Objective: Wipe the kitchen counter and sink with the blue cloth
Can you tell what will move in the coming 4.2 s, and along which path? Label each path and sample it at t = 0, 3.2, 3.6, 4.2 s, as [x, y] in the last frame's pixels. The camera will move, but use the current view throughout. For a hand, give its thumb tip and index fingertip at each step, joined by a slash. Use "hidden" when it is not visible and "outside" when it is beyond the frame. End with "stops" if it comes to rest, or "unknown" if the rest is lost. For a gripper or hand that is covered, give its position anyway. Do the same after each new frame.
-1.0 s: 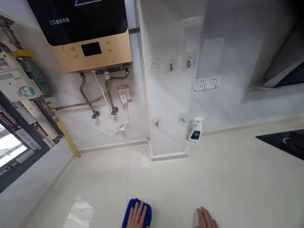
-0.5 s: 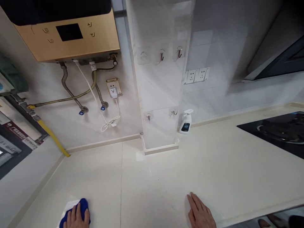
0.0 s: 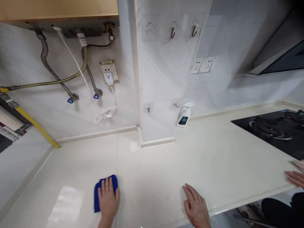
blue cloth: [106, 193] outside [102, 191] [157, 192]
left hand: [116, 189]/[110, 179] [31, 221]/outside [111, 189]/[107, 180] [172, 199]/[169, 183]

